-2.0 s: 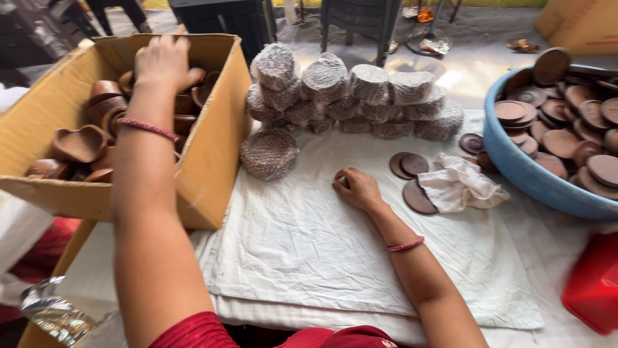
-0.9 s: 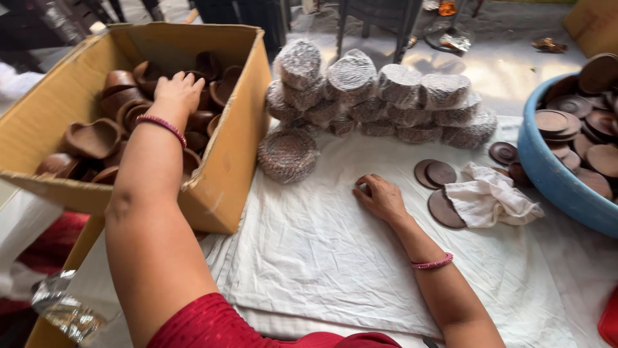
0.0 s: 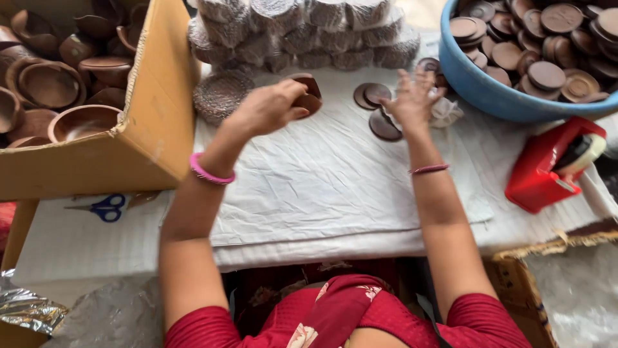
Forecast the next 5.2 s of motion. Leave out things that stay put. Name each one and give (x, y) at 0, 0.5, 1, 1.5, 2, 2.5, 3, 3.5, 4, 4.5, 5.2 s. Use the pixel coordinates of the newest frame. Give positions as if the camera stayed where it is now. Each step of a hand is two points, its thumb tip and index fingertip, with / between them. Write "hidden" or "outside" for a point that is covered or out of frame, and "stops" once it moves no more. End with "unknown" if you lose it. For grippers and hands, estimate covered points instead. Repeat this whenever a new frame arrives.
small brown wooden cup: (305, 95) (320, 98) (299, 107) (306, 104) (313, 101) (316, 91) (305, 95) (305, 91) (305, 87) (308, 91) (312, 80)
white wiping rag: (442, 109) (344, 76) (306, 79) (309, 87) (318, 87) (325, 84) (312, 78) (296, 90) (320, 79) (318, 73) (334, 69)
left hand: (308, 111)/(303, 95) (309, 78)/(319, 82) (294, 85)/(308, 78) (273, 79)/(312, 75) (293, 84)/(323, 85) (314, 89)/(321, 85) (302, 82)/(313, 83) (292, 81)/(302, 76) (289, 75)/(309, 75) (294, 78)/(311, 74) (289, 74)/(306, 68)
right hand: (379, 100)/(403, 71) (351, 72)/(351, 66) (301, 97)/(306, 76) (294, 109)/(295, 89) (323, 86)/(326, 79) (331, 78)/(330, 77) (303, 108)/(320, 69) (308, 111)/(295, 85) (302, 112)/(327, 69) (306, 98)/(329, 59) (323, 88)/(345, 58)

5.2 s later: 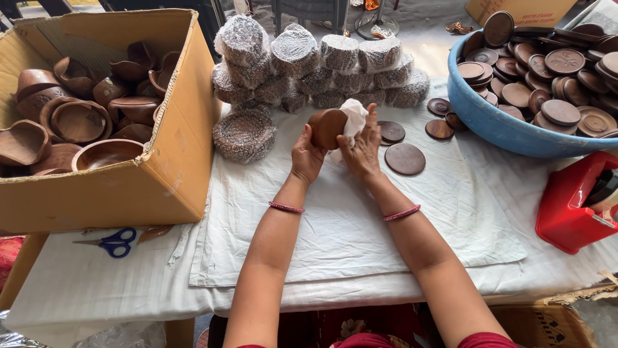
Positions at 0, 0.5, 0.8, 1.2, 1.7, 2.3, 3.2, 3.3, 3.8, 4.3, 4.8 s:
small brown wooden cup: (328, 129) (306, 122) (321, 124) (317, 130) (347, 143) (317, 123) (312, 124) (312, 124) (327, 131) (320, 138) (316, 136)
white wiping rag: (352, 118) (369, 132) (330, 137) (334, 129) (356, 122) (337, 128) (331, 134) (337, 126) (351, 119) (342, 119) (339, 122)
left hand: (307, 124)/(322, 118) (286, 125)/(291, 116) (304, 124)/(318, 117) (298, 125)/(315, 117) (349, 140)/(351, 140) (289, 123)/(314, 114) (287, 127)/(309, 121) (287, 125)/(309, 116) (308, 122)/(336, 120) (292, 125)/(328, 124) (283, 126)/(320, 120)
right hand: (339, 136)/(359, 109) (345, 139)/(345, 132) (322, 156)/(322, 137) (324, 147)/(329, 118) (351, 129)/(348, 117) (319, 149)/(331, 117) (319, 152)/(333, 118) (316, 155)/(321, 124) (329, 141)/(339, 111) (324, 141)/(328, 114) (314, 151)/(322, 119)

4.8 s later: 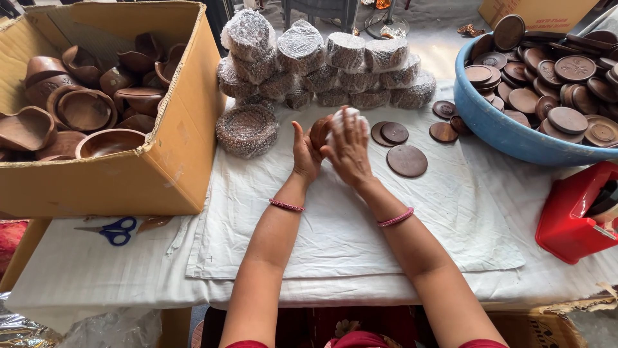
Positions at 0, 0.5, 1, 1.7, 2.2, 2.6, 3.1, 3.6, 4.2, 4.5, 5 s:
small brown wooden cup: (322, 134) (320, 131) (323, 127) (324, 134) (326, 137) (325, 136) (327, 130) (330, 124) (341, 149) (331, 149) (328, 140)
white wiping rag: (346, 121) (344, 125) (336, 129) (355, 122) (357, 121) (346, 124) (354, 121) (342, 125) (353, 145) (339, 135) (347, 130)
left hand: (289, 123)/(327, 118) (290, 121)/(327, 117) (289, 122)/(328, 117) (291, 122)/(329, 117) (292, 122)/(330, 119) (296, 123)/(333, 121) (335, 140)/(341, 117) (322, 134)/(335, 124) (343, 138)/(335, 146) (312, 127)/(322, 144) (299, 123)/(326, 124)
right hand: (320, 150)/(329, 117) (313, 159)/(318, 124) (307, 170)/(311, 132) (323, 152)/(335, 115) (334, 141)/(337, 114) (322, 150)/(322, 122) (332, 144)/(328, 123) (329, 151)/(322, 133) (364, 129)/(351, 128) (341, 139)/(337, 126) (351, 132)/(351, 115)

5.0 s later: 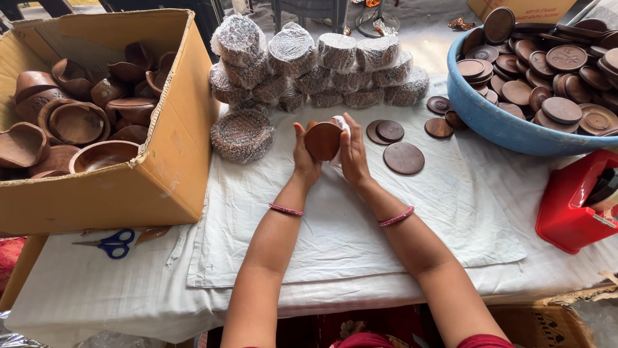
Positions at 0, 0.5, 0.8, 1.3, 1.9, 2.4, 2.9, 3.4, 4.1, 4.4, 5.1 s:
small brown wooden cup: (323, 141) (316, 143) (322, 147) (322, 123) (330, 150) (335, 152) (341, 151) (323, 142) (319, 143) (330, 151) (320, 142)
white wiping rag: (341, 130) (335, 128) (339, 131) (335, 128) (341, 129) (344, 133) (354, 138) (334, 146) (322, 152) (329, 155) (340, 162)
left hand: (294, 125)/(320, 125) (285, 131)/(316, 125) (302, 132)/(318, 126) (291, 126)/(323, 116) (323, 128)/(333, 130) (325, 131)/(340, 138) (355, 149)/(337, 122) (304, 125)/(321, 123) (309, 132)/(326, 125) (325, 140)/(332, 129) (293, 132)/(316, 125)
right hand: (345, 132)/(345, 115) (317, 161)/(334, 121) (318, 169)/(335, 125) (319, 159)/(310, 135) (336, 137)/(344, 112) (345, 132)/(345, 118) (364, 122)/(359, 130) (331, 141)/(333, 141) (323, 161)/(320, 155) (333, 159)/(334, 151) (350, 152)/(348, 141)

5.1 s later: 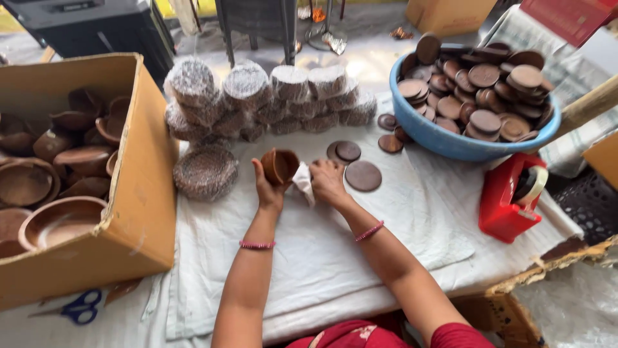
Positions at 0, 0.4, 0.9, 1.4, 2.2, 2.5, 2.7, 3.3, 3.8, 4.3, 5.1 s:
bunch of carved wooden lids: (412, 90) (410, 85) (409, 81) (386, 163) (396, 169) stops
stack of dark wooden lids: hidden hidden hidden hidden hidden hidden hidden (474, 127) (459, 100) (439, 108) (449, 118)
left hand: (251, 161)/(273, 149) (257, 161)/(272, 157) (261, 161)/(277, 157) (261, 164)/(275, 158) (266, 163)/(280, 159) (267, 163)/(280, 159) (268, 162)/(281, 158) stops
right hand: (312, 171)/(308, 160) (412, 78)/(418, 68) (404, 92)/(424, 79) (380, 171)/(387, 154) (483, 101)/(491, 94) (495, 105)/(538, 99) (498, 96)/(517, 105) (460, 140)/(484, 107) (458, 91)/(464, 87) (438, 105)/(469, 84) (443, 126)/(456, 108)

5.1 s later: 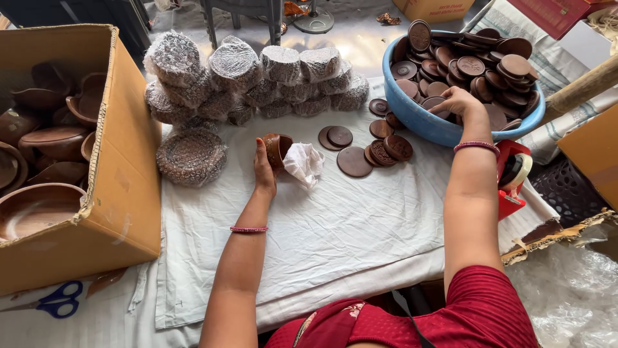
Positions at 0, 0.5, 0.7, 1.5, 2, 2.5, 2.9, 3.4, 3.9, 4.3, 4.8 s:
small brown wooden cup: (276, 151) (276, 151) (277, 150) (278, 152) (278, 152) (281, 159) (278, 162) (280, 168) (289, 166) (278, 171) (279, 169)
white wiping rag: (303, 163) (303, 163) (303, 163) (303, 163) (303, 163) (291, 152) (294, 154) (294, 164) (297, 158) (294, 166) (296, 156)
stack of dark wooden lids: (436, 105) (435, 103) (435, 101) (430, 91) (376, 134) (355, 143) stops
left hand: (256, 141)/(271, 137) (257, 142)/(272, 138) (257, 142)/(271, 138) (259, 143)/(272, 140) (259, 140)/(275, 137) (264, 144)/(285, 140) (268, 152)/(276, 137) (265, 152)/(291, 152) (287, 168)/(280, 143) (269, 157)/(287, 152) (272, 158)/(280, 148)
right hand: (429, 114)/(442, 97) (427, 113)/(438, 95) (427, 111)/(433, 95) (418, 97)/(430, 80) (371, 150)/(367, 132) (288, 157)/(288, 151) (284, 174)/(282, 155) (283, 187)/(280, 184) (289, 168)/(288, 163) (286, 188)/(284, 186) (285, 179)/(284, 166)

